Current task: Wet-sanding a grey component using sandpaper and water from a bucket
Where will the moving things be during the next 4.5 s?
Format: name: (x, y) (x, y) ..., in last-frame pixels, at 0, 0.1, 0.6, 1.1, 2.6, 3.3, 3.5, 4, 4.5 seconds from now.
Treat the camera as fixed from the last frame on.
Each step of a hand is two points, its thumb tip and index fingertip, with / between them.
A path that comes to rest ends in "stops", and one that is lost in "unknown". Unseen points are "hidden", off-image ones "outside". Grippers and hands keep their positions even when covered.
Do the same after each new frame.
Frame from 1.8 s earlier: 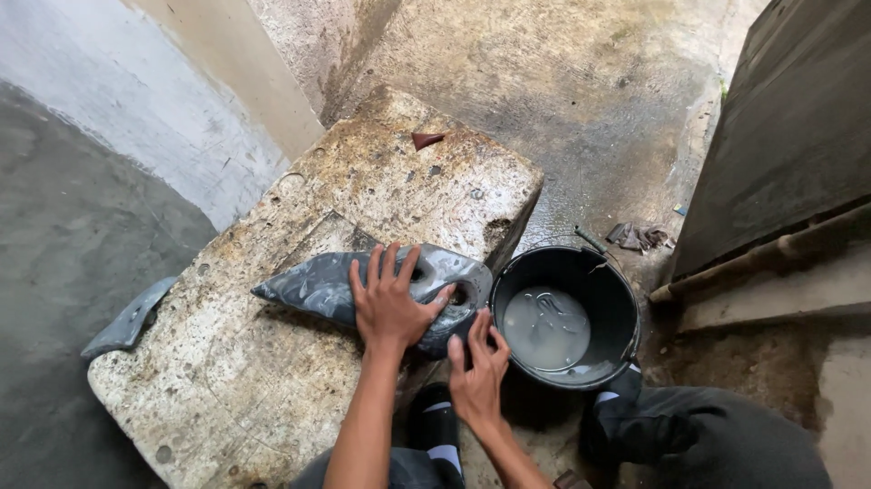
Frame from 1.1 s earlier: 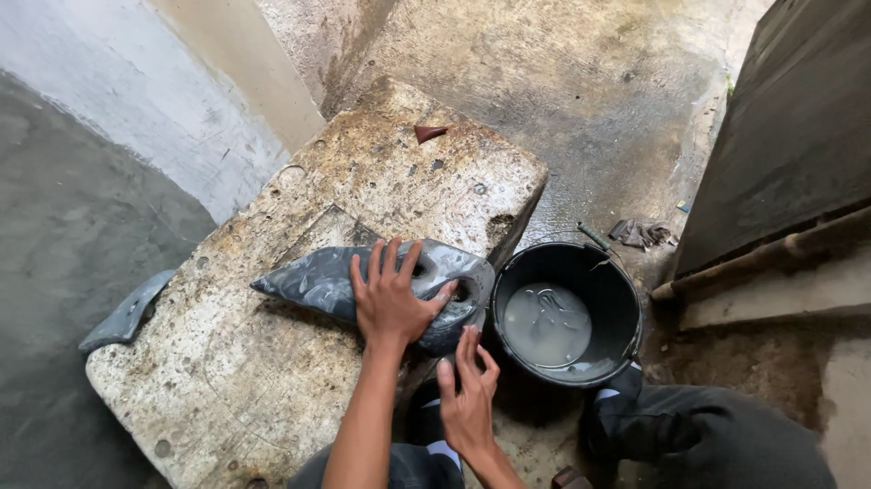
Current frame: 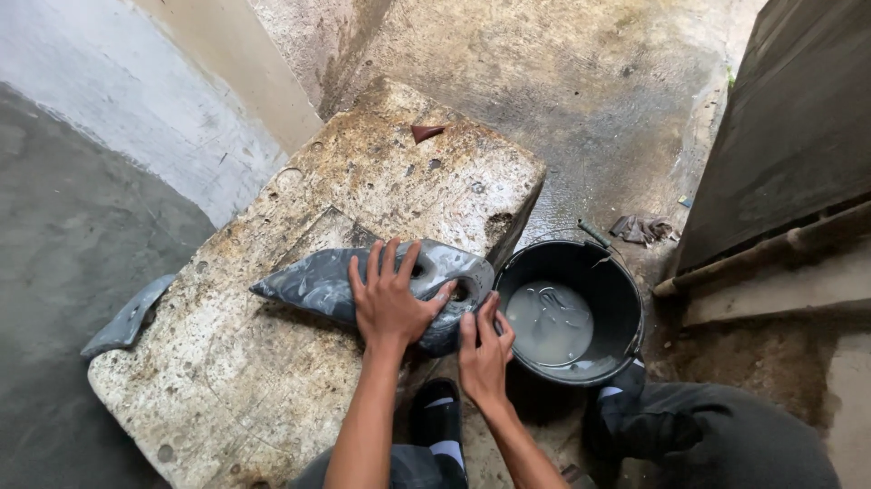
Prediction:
small piece of sandpaper: (489, 300) (489, 302) (483, 316) (475, 331) (482, 313) (477, 318) (484, 313) (489, 298) (492, 293)
right hand: (463, 327)/(482, 302) (464, 328)/(483, 304) (452, 344)/(477, 317) (444, 364)/(467, 332) (453, 340)/(476, 308) (452, 355)/(471, 320) (454, 346)/(475, 312) (461, 332)/(480, 303) (465, 324)/(484, 296)

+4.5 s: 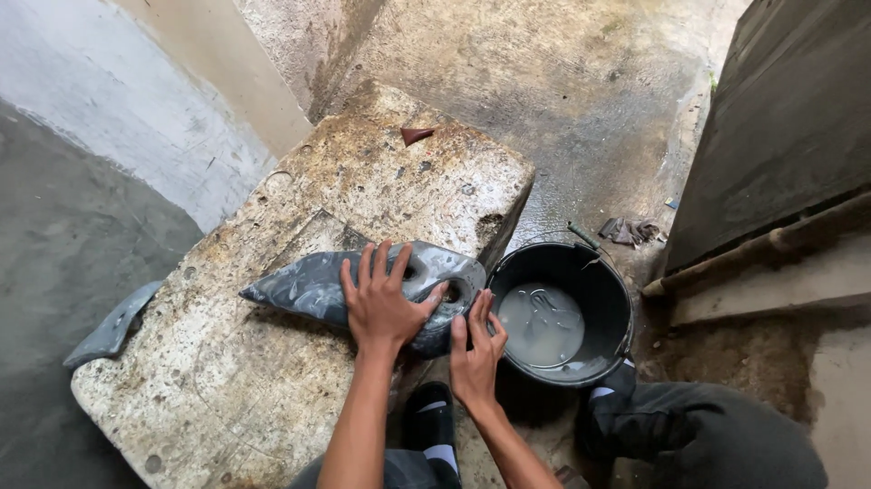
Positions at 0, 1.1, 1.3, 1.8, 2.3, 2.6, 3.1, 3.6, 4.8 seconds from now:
small piece of sandpaper: (482, 295) (465, 333) (481, 292) (483, 292) (480, 298) (477, 306) (478, 302) (471, 314) (481, 295)
right hand: (455, 326)/(474, 297) (435, 365)/(460, 328) (451, 326)/(475, 295) (452, 325)/(477, 293) (451, 329)/(473, 298) (447, 338)/(470, 306) (449, 337)/(472, 306) (445, 349)/(465, 316) (452, 332)/(471, 299)

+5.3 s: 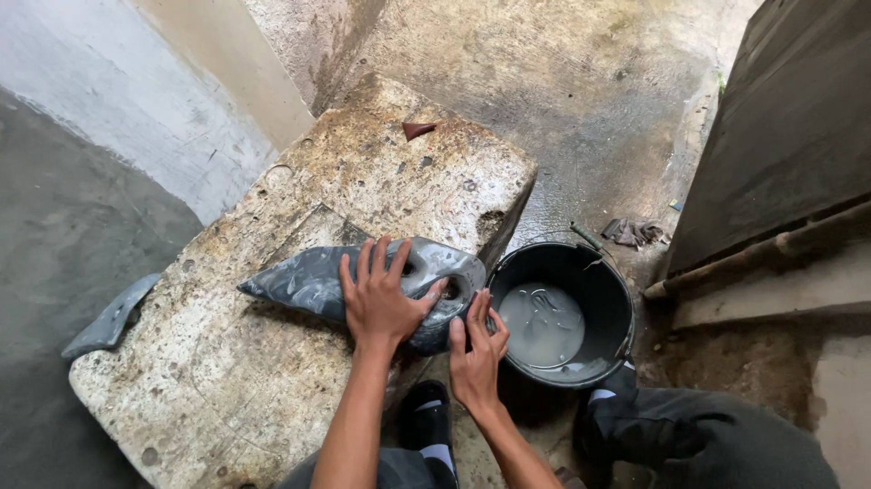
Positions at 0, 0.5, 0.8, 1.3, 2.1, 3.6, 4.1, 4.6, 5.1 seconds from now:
small piece of sandpaper: (480, 295) (479, 296) (481, 298) (475, 310) (462, 335) (479, 295) (479, 295) (479, 294) (479, 305)
right hand: (454, 329)/(473, 296) (450, 330)/(472, 297) (451, 328)/(476, 294) (455, 336)/(469, 311) (445, 355)/(459, 332) (457, 313)/(478, 294) (457, 319)/(480, 297) (464, 318)/(480, 296) (453, 331)/(480, 305)

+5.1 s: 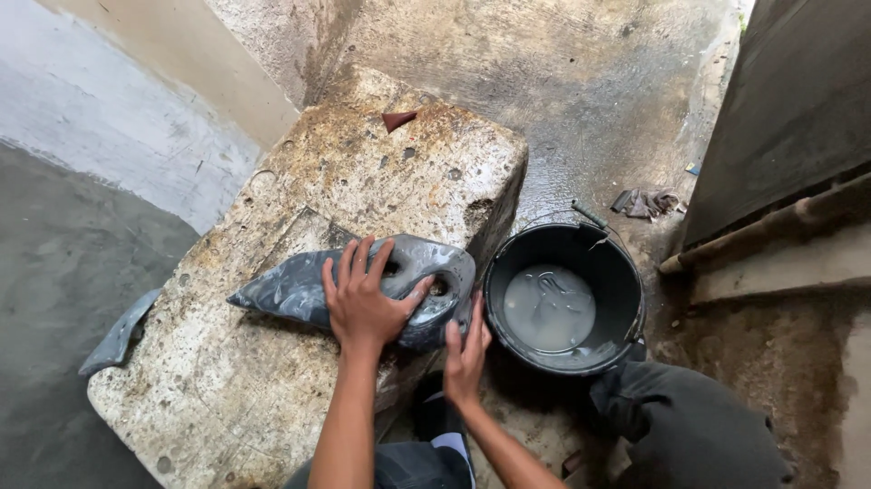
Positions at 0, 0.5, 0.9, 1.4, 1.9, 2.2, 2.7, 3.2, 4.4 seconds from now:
small piece of sandpaper: (475, 300) (467, 325) (471, 306) (469, 317) (464, 326) (474, 296) (466, 327) stops
right hand: (448, 329)/(476, 300) (442, 352)/(472, 316) (448, 336)/(474, 301) (443, 348)/(470, 311) (444, 356)/(469, 319) (455, 329)/(473, 297) (439, 360)/(466, 321) (444, 351)/(470, 314) (449, 356)/(470, 314)

